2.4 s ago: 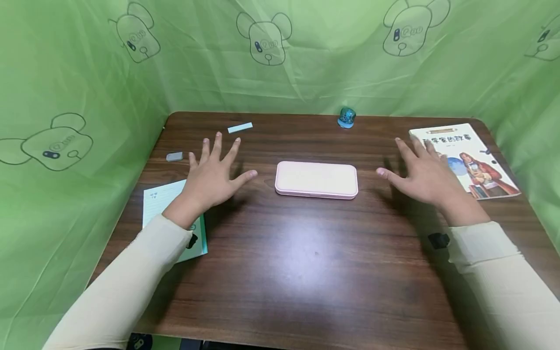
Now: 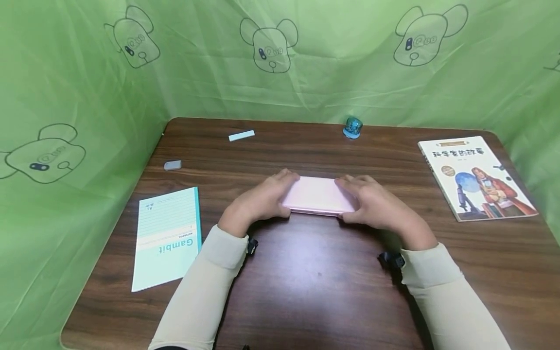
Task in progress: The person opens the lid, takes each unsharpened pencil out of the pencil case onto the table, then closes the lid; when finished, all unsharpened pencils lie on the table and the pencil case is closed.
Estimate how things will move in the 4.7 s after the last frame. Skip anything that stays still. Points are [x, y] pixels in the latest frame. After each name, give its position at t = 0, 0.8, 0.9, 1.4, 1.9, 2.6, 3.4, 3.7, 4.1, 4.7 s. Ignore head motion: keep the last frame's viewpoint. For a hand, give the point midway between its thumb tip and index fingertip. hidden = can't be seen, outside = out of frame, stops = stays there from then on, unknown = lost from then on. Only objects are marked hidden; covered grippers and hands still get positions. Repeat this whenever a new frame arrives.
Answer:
pink pencil case: [318, 195] [318, 197] [317, 197] [322, 198] [323, 191] [322, 184] stops
right hand: [339, 199] [335, 201] [335, 201] [340, 192] [367, 156] [367, 156] [343, 194] [342, 195] [342, 200] [343, 203]

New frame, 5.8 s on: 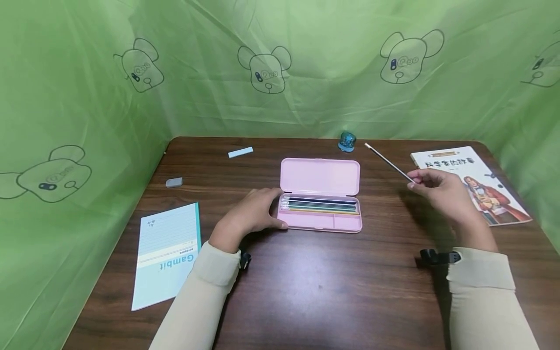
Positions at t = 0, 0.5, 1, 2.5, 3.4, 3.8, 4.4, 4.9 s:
black and gold striped pencil: [394, 166] [393, 181] [392, 184] stops
yellow pencil: [320, 211] [320, 211] [320, 211] [320, 211] [320, 212] [322, 206] [363, 179] [393, 176]
right hand: [408, 182] [407, 193] [407, 195] [340, 208] [338, 215] [342, 212] [384, 189] [408, 186]

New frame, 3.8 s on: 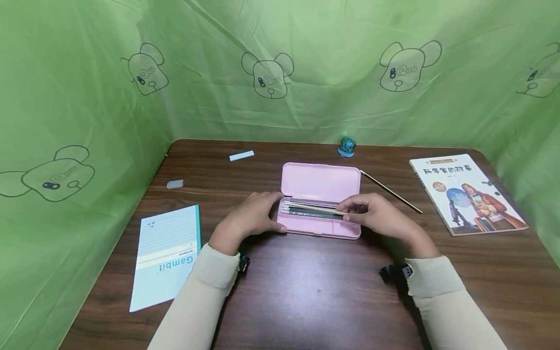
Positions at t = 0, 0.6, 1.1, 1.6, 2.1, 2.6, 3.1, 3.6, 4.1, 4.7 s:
yellow pencil: [322, 209] [362, 183] [392, 181] [391, 186] stops
right hand: [341, 216] [384, 193] [407, 191] [406, 194] [406, 195] [398, 190] [345, 207] [334, 217] [336, 220] [351, 210]

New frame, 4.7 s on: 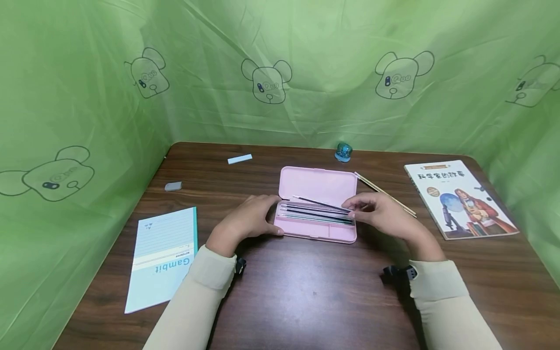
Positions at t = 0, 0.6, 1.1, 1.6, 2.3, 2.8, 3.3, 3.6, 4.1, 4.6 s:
black and silver striped pencil: [324, 205] [379, 179] [384, 192] [388, 195] stops
right hand: [347, 213] [394, 193] [395, 201] [395, 204] [395, 202] [379, 200] [336, 221] [332, 223] stops

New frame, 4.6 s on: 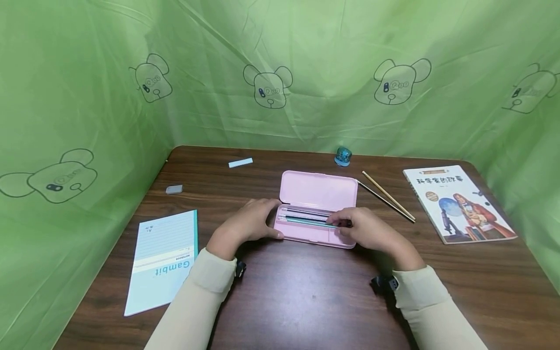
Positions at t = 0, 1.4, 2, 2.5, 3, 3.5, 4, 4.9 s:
light teal pencil: [315, 223] [380, 186] [386, 196] stops
right hand: [332, 229] [395, 199] [399, 206] [397, 207] [379, 203] [340, 220] [334, 226] [333, 230]

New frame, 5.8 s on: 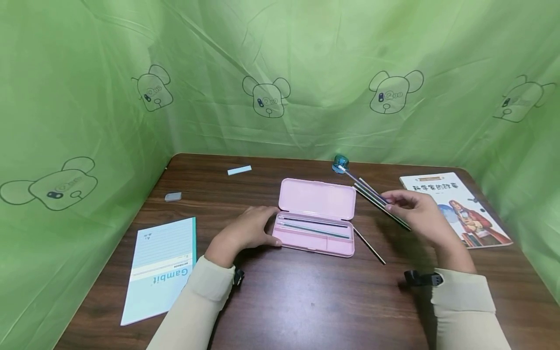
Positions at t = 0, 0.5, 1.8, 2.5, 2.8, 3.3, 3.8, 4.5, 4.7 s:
dark blue striped pencil: [366, 187] [372, 200] [380, 210] stops
right hand: [384, 203] [386, 212] [385, 216] [348, 223] [335, 231] stops

